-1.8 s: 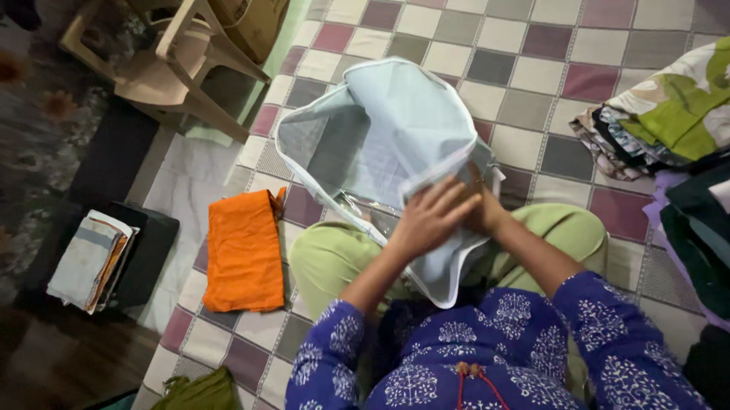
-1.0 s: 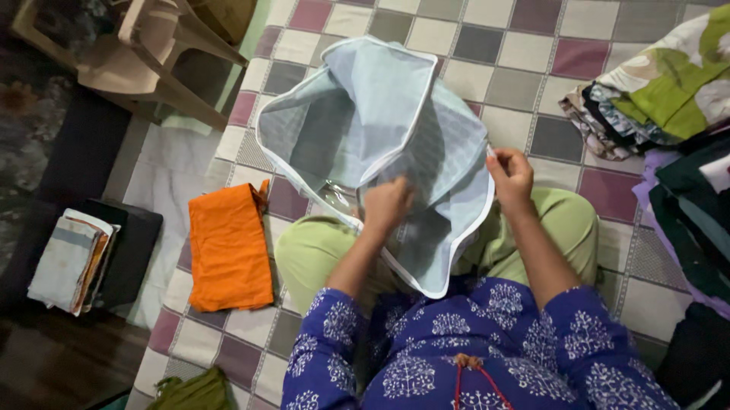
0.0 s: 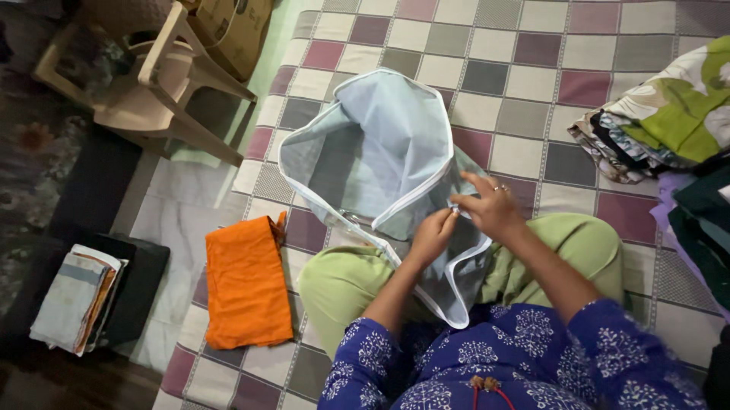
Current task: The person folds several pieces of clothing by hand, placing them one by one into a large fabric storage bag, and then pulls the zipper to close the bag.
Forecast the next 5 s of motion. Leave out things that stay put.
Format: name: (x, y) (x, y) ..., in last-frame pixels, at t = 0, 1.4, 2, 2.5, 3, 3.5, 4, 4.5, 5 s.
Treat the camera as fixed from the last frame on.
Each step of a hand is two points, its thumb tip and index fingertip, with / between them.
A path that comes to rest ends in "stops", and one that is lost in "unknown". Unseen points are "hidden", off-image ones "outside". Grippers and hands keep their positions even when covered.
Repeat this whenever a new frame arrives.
light blue fabric storage bag: (382, 177) (401, 177) (405, 148) (412, 151) (420, 149) (408, 134) (416, 141) (417, 132) (425, 123)
left hand: (455, 215)/(455, 217) (455, 189)/(449, 197) (430, 173)/(425, 179) (458, 199)/(457, 201) (471, 231)/(470, 222) (431, 178)/(438, 183) (432, 169)/(428, 183) (435, 168)/(430, 179) (430, 168)/(424, 176)
right hand: (465, 206)/(454, 195) (494, 128)/(492, 128) (472, 166)/(477, 141) (459, 152)/(480, 126) (381, 198)/(366, 180) (421, 183)/(418, 166) (453, 179)/(449, 166) (446, 175)/(446, 165) (514, 135)/(517, 125)

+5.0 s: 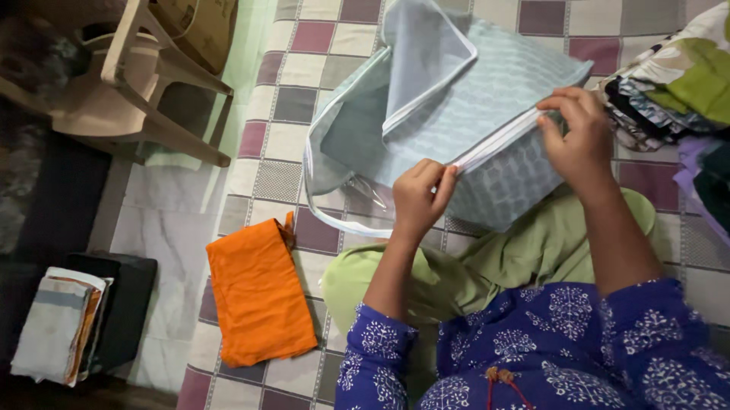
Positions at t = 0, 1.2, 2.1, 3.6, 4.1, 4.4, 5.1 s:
light blue fabric storage bag: (443, 120) (446, 117) (451, 112) (531, 111) (536, 117) (531, 130) (507, 151)
left hand: (454, 168)/(447, 177) (478, 192)/(467, 198) (409, 167)/(405, 173) (411, 168)/(408, 175) (423, 180)/(418, 188) (396, 170)/(390, 178) (335, 141)/(339, 146)
right hand: (540, 123)/(542, 112) (486, 196)/(480, 184) (557, 151)/(566, 150) (549, 162)/(540, 146) (433, 193)/(436, 183) (427, 217)/(426, 210) (446, 297)/(442, 284)

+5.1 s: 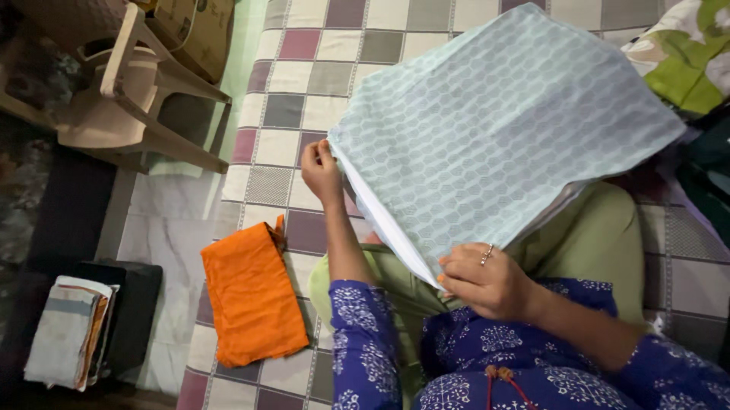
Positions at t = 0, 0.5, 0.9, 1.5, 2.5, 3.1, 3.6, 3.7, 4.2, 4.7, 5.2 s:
light blue fabric storage bag: (496, 137) (445, 121) (428, 115) (439, 117) (438, 95) (433, 87) (427, 98) (429, 97) (431, 91) (427, 88) (433, 89)
left hand: (323, 142)/(328, 147) (272, 159)/(272, 154) (337, 176)/(306, 168) (338, 164)/(333, 160) (363, 199)/(355, 188) (385, 189)/(363, 187) (369, 189)/(324, 161) (371, 193)/(327, 160) (387, 172)/(398, 139) (448, 168)/(464, 150) (379, 199)/(390, 168)
right hand: (447, 290)/(442, 278) (440, 266)/(420, 257) (389, 239)/(375, 229) (439, 244)/(440, 234) (389, 194)/(392, 176) (381, 167)/(379, 159) (372, 181)/(362, 175) (383, 187)/(370, 181) (488, 164)/(489, 142) (478, 160)/(479, 128) (571, 66)/(591, 52)

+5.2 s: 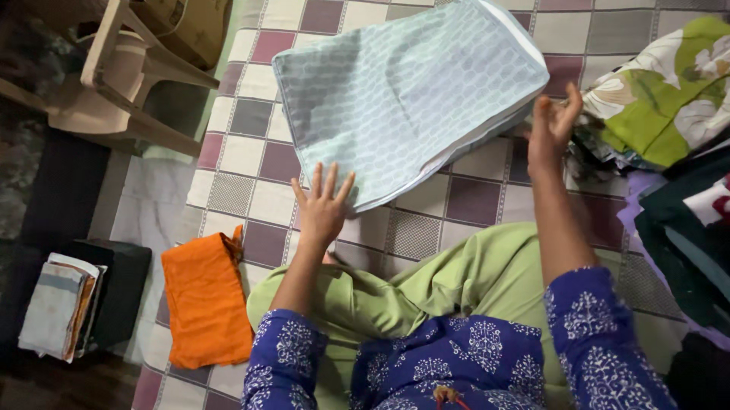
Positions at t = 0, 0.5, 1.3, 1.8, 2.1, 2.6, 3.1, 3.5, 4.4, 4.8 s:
light blue fabric storage bag: (405, 102) (405, 101) (366, 106) (332, 117) (346, 117) (336, 120) (342, 119) (358, 127) (357, 132) (357, 137)
left hand: (337, 204)/(352, 174) (344, 206)/(354, 180) (321, 188)/(316, 168) (367, 191)/(361, 171) (357, 188)/(358, 185) (339, 174)/(337, 170) (327, 169)/(328, 166) (352, 188)/(341, 172) (349, 232)/(337, 200) (339, 207)/(341, 199)
right hand: (541, 101)/(564, 90) (515, 111)/(526, 101) (392, 205)/(391, 208) (426, 187)/(430, 178) (408, 186)/(408, 180) (391, 212)/(396, 205) (410, 173)/(417, 165) (464, 160)/(471, 146) (383, 229)/(388, 223) (358, 243)/(355, 234)

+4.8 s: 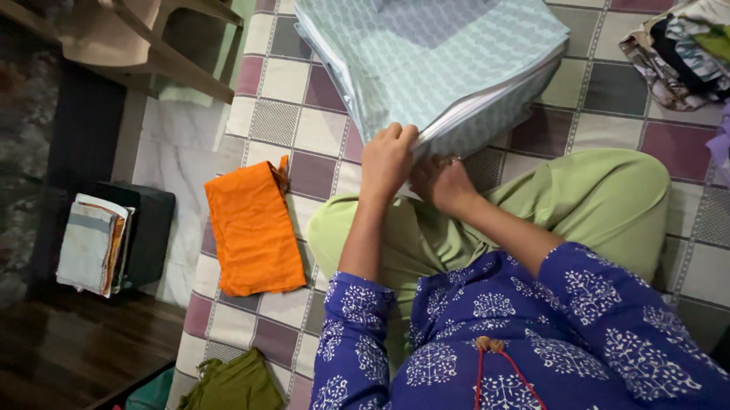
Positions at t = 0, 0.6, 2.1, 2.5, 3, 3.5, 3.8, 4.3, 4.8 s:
light blue fabric storage bag: (431, 66) (443, 63) (406, 49) (418, 55) (424, 52) (434, 38) (428, 42) (424, 47) (433, 44)
left hand: (406, 145)/(410, 136) (424, 144)/(425, 131) (494, 106)/(511, 76) (475, 158)/(480, 113) (419, 166)/(435, 139) (436, 138)/(433, 111) (427, 137)/(442, 120) (421, 146)/(426, 122) (442, 149)/(455, 118)
right hand: (417, 188)/(415, 178) (422, 168)/(432, 169) (474, 120)/(479, 92) (509, 107)/(519, 83) (493, 119)/(500, 95) (461, 147)/(469, 141) (424, 163)/(424, 159) (440, 138)/(432, 134) (437, 175)/(439, 169)

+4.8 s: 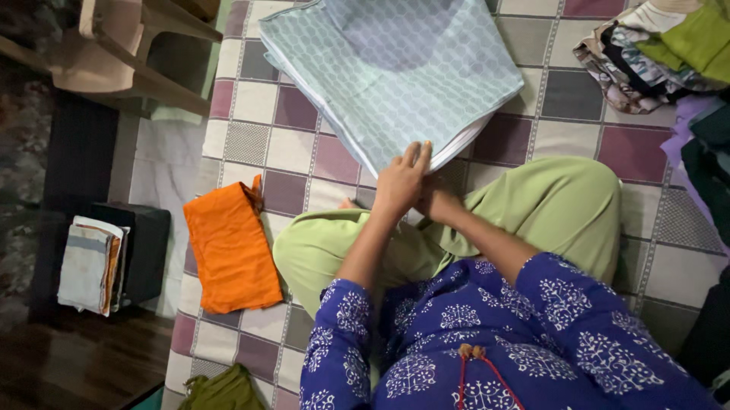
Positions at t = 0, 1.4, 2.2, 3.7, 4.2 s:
light blue fabric storage bag: (396, 71) (397, 108) (387, 98) (423, 73) (428, 93)
left hand: (415, 174)/(423, 142) (346, 149)/(330, 145) (406, 155)/(408, 154) (318, 124)/(322, 124) (325, 119)/(324, 108)
right hand: (416, 194)/(419, 188) (443, 183)/(465, 155) (484, 135)/(504, 113) (426, 162)/(428, 140) (392, 190)/(396, 191)

